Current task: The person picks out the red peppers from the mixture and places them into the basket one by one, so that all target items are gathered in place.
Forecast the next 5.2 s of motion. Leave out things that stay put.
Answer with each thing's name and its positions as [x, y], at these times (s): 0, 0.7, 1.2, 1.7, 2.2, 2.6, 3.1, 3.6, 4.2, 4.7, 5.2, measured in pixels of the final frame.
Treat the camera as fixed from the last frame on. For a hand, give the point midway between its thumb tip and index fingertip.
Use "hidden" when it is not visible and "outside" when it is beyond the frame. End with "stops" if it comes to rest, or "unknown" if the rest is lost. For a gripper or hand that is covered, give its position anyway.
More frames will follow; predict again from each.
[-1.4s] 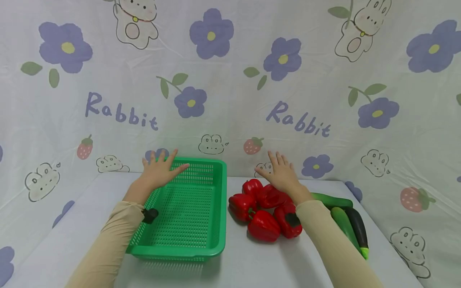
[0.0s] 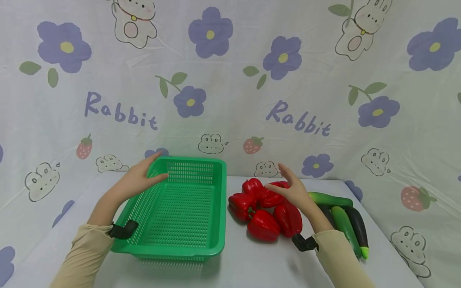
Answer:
left hand: [175, 161] [157, 169] [142, 176] [138, 186] [136, 191] [137, 193] [138, 196] [138, 199] stops

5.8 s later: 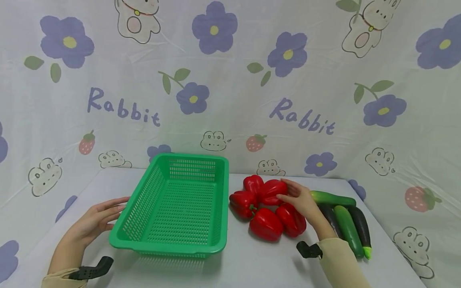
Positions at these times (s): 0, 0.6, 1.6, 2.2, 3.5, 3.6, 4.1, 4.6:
red bell pepper: [274, 193] [272, 184] [256, 172] [247, 171] [222, 169] [220, 169] [211, 171] [199, 173]
right hand: [279, 183] [279, 176] [265, 167] [257, 165] [234, 162] [232, 162] [225, 163] [214, 164]

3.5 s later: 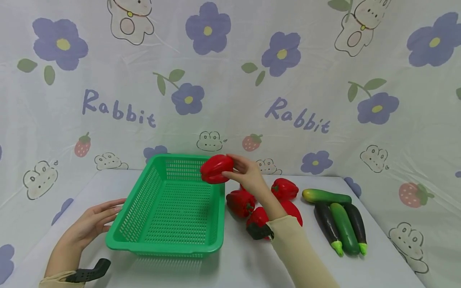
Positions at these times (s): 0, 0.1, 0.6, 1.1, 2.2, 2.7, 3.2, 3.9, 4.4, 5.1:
red bell pepper: [218, 169] [216, 169] [207, 171] [195, 173] [174, 186] [168, 194] [163, 201] [163, 216] [165, 223] [170, 230]
right hand: [230, 161] [228, 161] [221, 163] [210, 164] [190, 175] [183, 182] [179, 187] [176, 201] [177, 206] [181, 213]

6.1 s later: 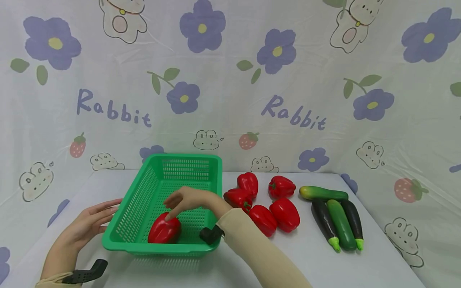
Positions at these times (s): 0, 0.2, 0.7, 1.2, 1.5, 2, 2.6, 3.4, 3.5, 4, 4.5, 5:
right hand: [175, 205] [178, 201] [185, 194] [197, 185] [205, 182] [221, 180] [242, 179] [264, 186] [266, 187] [276, 189] [283, 191] [286, 195]

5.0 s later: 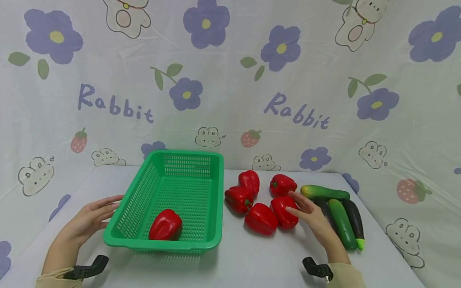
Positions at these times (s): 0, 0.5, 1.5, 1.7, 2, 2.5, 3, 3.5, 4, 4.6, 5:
red bell pepper: [285, 212] [286, 211] [285, 210] [286, 207] [287, 199] [283, 190] [274, 180] [260, 171] [245, 167] [231, 165] [223, 166]
right hand: [287, 194] [287, 199] [287, 198] [288, 195] [291, 189] [285, 179] [276, 172] [263, 164] [249, 160] [237, 159] [228, 159]

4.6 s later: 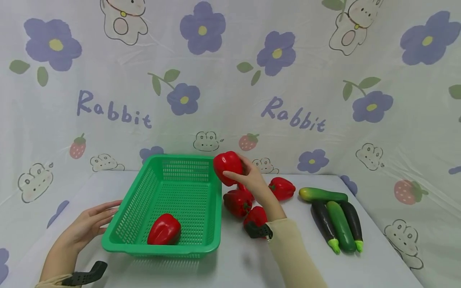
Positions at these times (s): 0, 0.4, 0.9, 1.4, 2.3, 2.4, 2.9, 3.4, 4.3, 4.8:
red bell pepper: [228, 168] [220, 169] [207, 170] [196, 176] [183, 187] [182, 187] [182, 192] [181, 199] [182, 205] [183, 206]
right hand: [234, 162] [226, 162] [214, 164] [202, 169] [189, 178] [188, 178] [188, 183] [186, 191] [189, 195] [190, 198]

